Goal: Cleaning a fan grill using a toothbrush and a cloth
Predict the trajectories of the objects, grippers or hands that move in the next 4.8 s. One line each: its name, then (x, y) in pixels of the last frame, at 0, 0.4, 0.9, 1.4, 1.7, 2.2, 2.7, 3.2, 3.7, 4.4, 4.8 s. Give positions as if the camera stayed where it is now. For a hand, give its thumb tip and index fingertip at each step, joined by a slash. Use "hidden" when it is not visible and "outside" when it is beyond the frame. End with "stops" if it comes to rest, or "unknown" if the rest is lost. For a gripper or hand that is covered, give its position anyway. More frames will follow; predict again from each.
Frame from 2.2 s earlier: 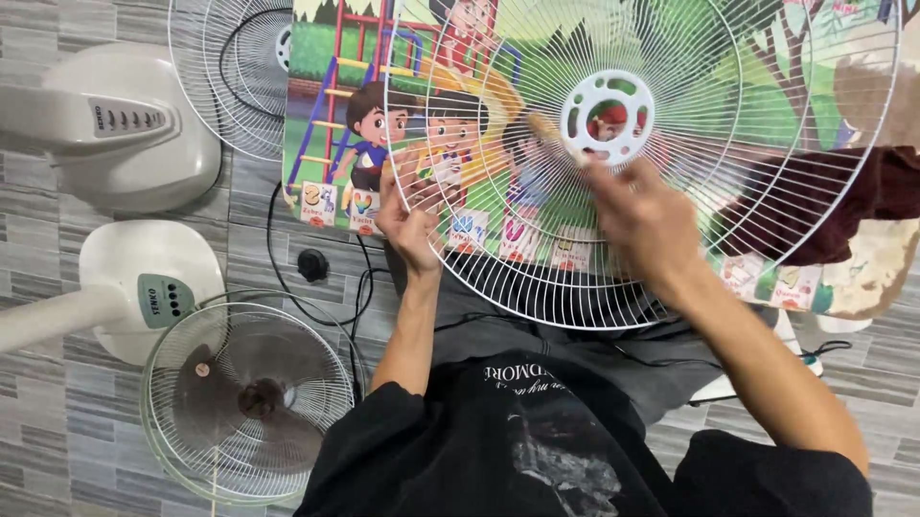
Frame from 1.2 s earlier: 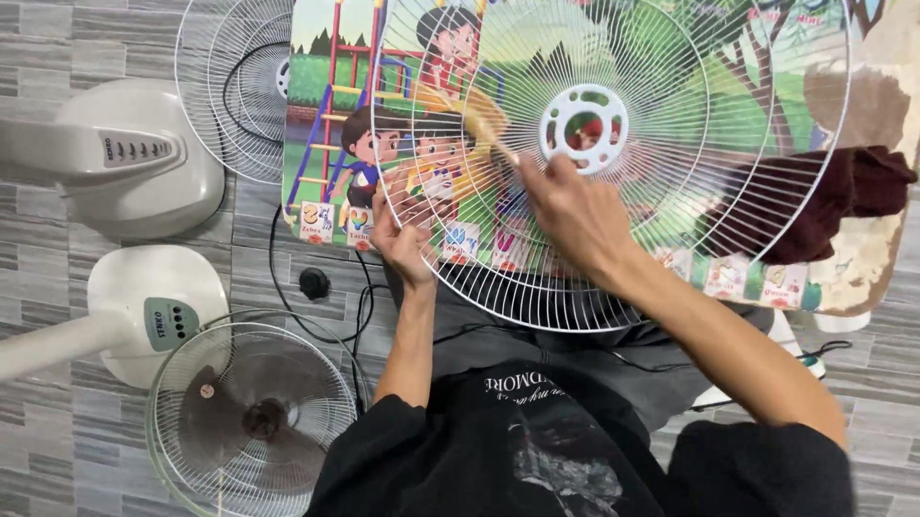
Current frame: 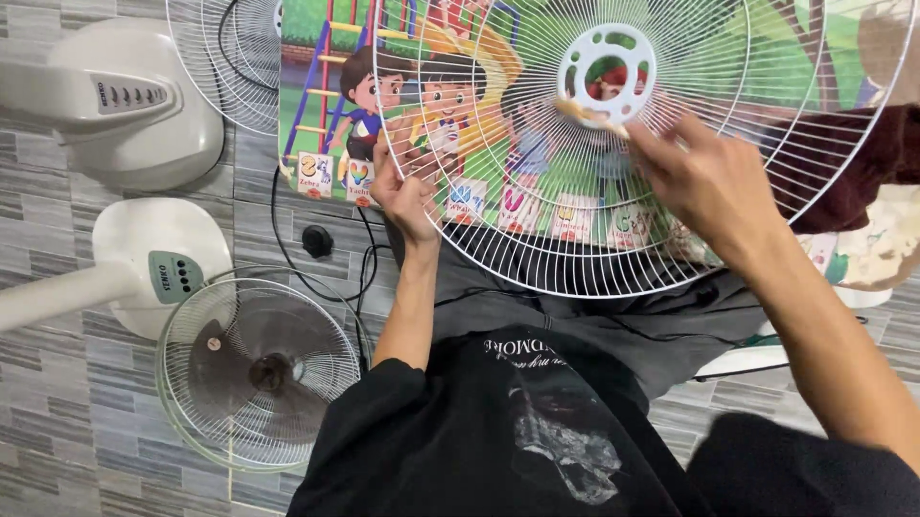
white wire fan grill: (607, 76) (612, 77) (618, 67) (615, 64) (618, 64) (610, 70) (608, 70) (611, 65) (615, 62) (604, 52) (606, 48)
orange and white toothbrush: (615, 128) (612, 154) (664, 164) (665, 160) (610, 50) (582, 15) (540, 160) (559, 71) (778, 90) (601, 48) (664, 77)
left hand: (427, 190)/(412, 129) (428, 189)/(402, 128) (431, 188)/(421, 130) (429, 190)/(415, 132) (430, 188)/(418, 129) (434, 190)/(410, 133) (433, 187)/(406, 128) (427, 189)/(413, 126) (426, 186)/(417, 126) (429, 185)/(393, 122) (427, 180)/(396, 124)
right hand: (634, 151)/(625, 120) (643, 179)/(635, 153) (691, 161)/(678, 149) (680, 150)/(669, 136) (631, 76)/(633, 58) (580, 56)/(582, 45) (572, 175)/(567, 161) (575, 106)/(580, 76) (759, 127)/(757, 122) (621, 89)/(625, 57) (644, 121)/(657, 96)

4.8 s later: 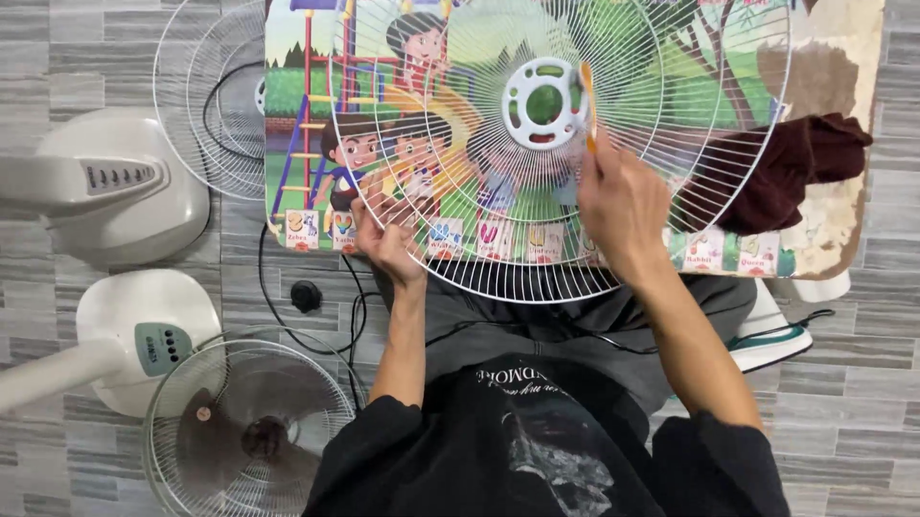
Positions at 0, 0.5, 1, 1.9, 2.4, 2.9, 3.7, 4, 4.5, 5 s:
white wire fan grill: (545, 103) (542, 100) (538, 106) (528, 99) (525, 96) (529, 99) (531, 101) (533, 101) (529, 103) (532, 95)
orange and white toothbrush: (591, 121) (543, 121) (498, 50) (517, 25) (581, 67) (564, 81) (580, 157) (576, 109) (620, 74) (630, 48)
right hand: (581, 156)/(589, 136) (548, 151)/(555, 144) (508, 76)/(517, 88) (526, 78)/(532, 54) (564, 123)/(571, 114) (565, 135)/(572, 105) (567, 175)/(581, 171) (569, 149)/(580, 142) (596, 110)/(607, 108) (614, 94)/(630, 64)

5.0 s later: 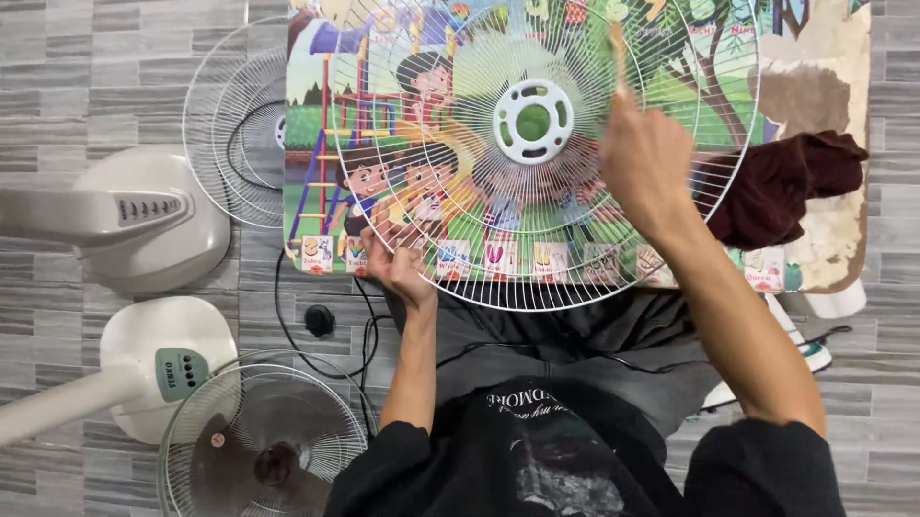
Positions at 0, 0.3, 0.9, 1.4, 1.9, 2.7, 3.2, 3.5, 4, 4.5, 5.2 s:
orange and white toothbrush: (621, 79) (610, 222) (571, 178) (571, 157) (605, 175) (630, 56) (490, 178) (671, 122) (458, 113) (568, 31) (516, 161)
right hand: (609, 119)/(622, 93) (622, 241)/(632, 241) (611, 159)/(590, 149) (609, 139)/(587, 129) (641, 164)/(609, 153) (647, 70)/(645, 57) (522, 190)/(508, 169) (666, 151)/(668, 143) (485, 140)/(483, 119) (563, 54)/(571, 46) (553, 166)/(536, 150)

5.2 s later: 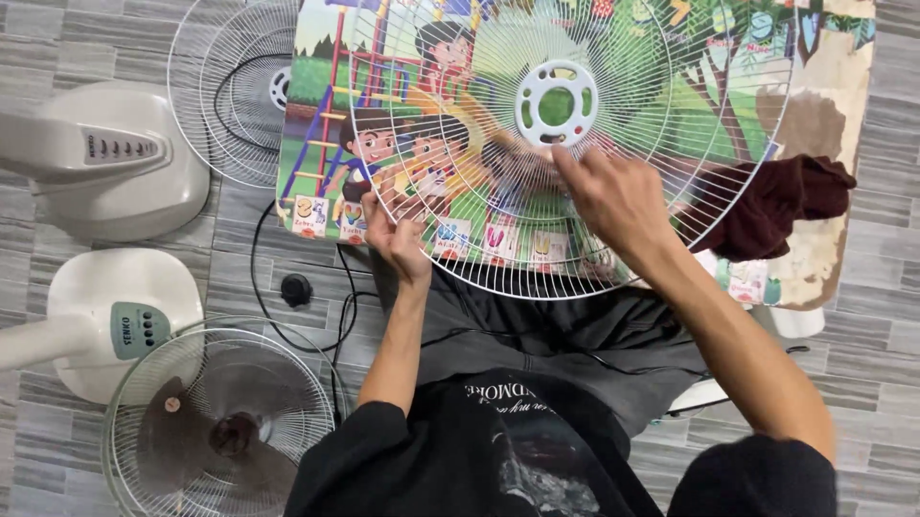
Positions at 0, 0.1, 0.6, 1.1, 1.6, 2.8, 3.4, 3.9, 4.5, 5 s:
white wire fan grill: (556, 105) (559, 106) (555, 107) (554, 108) (552, 110) (556, 112) (548, 119) stops
orange and white toothbrush: (540, 152) (566, 84) (614, 115) (566, 114) (602, 122) (630, 133) (597, 115) (640, 155) (627, 117) (615, 183)
right hand: (577, 162)/(562, 144) (589, 119)/(579, 98) (606, 153)/(612, 133) (566, 154)/(569, 134) (601, 142)/(606, 125) (621, 169)/(623, 146) (599, 151)/(604, 131) (632, 180)/(638, 190) (618, 149)/(628, 138) (624, 176)/(616, 172)

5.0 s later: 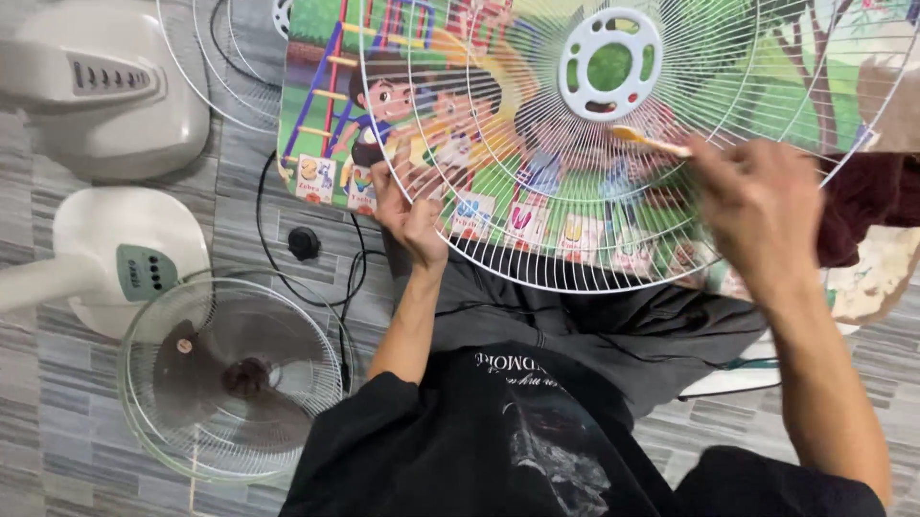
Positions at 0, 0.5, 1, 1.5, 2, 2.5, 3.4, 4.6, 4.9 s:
white wire fan grill: (609, 65) (617, 66) (610, 62) (613, 53) (611, 59) (620, 58) (614, 53) (631, 73) (624, 70)
orange and white toothbrush: (676, 149) (658, 166) (745, 150) (716, 147) (726, 126) (651, 73) outside (753, 211) (690, 232)
right hand: (689, 141)/(680, 135) (690, 149)/(677, 136) (760, 146)/(731, 131) (751, 159)/(746, 158) (706, 136)/(714, 143) (643, 117)/(652, 98) outside (760, 233)/(765, 213) (713, 246)/(712, 227)

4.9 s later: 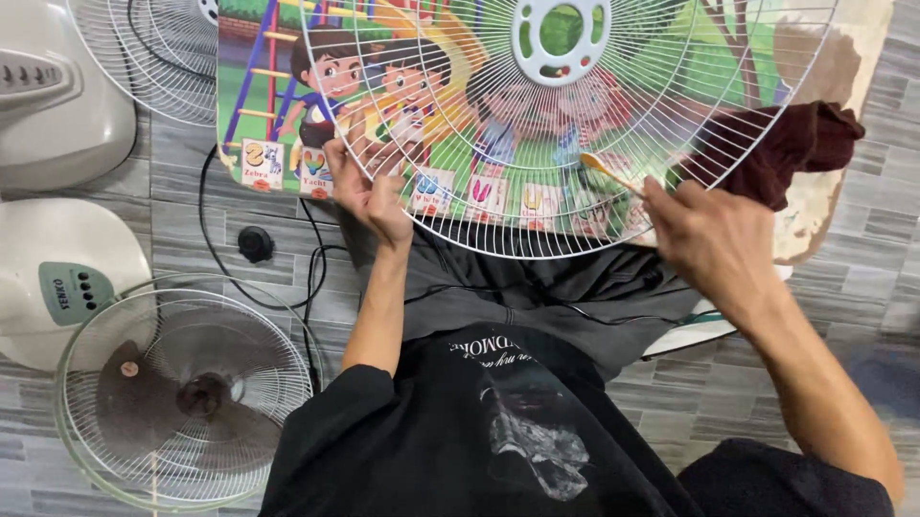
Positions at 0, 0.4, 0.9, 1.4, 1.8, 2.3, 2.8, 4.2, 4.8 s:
white wire fan grill: (562, 30) (562, 32) (567, 10) (564, 7) (568, 10) (572, 4) (558, 13) (559, 27) (546, 30)
orange and white toothbrush: (632, 188) (701, 130) outside outside (433, 26) outside (471, 153) (512, 157) (460, 101)
left hand: (397, 181)/(370, 116) (396, 184)/(372, 117) (391, 174)/(363, 107) (390, 170)/(365, 108) (399, 167)/(368, 109) (399, 158)/(364, 105) (401, 162)/(374, 114) (398, 171)/(374, 114) (400, 176)/(374, 116)
right hand: (654, 199)/(651, 182) (720, 137)/(722, 126) outside outside (465, 48)/(466, 40) (443, 12)/outside (499, 141)/(486, 134) (523, 159)/(510, 132) (478, 133)/(482, 111)

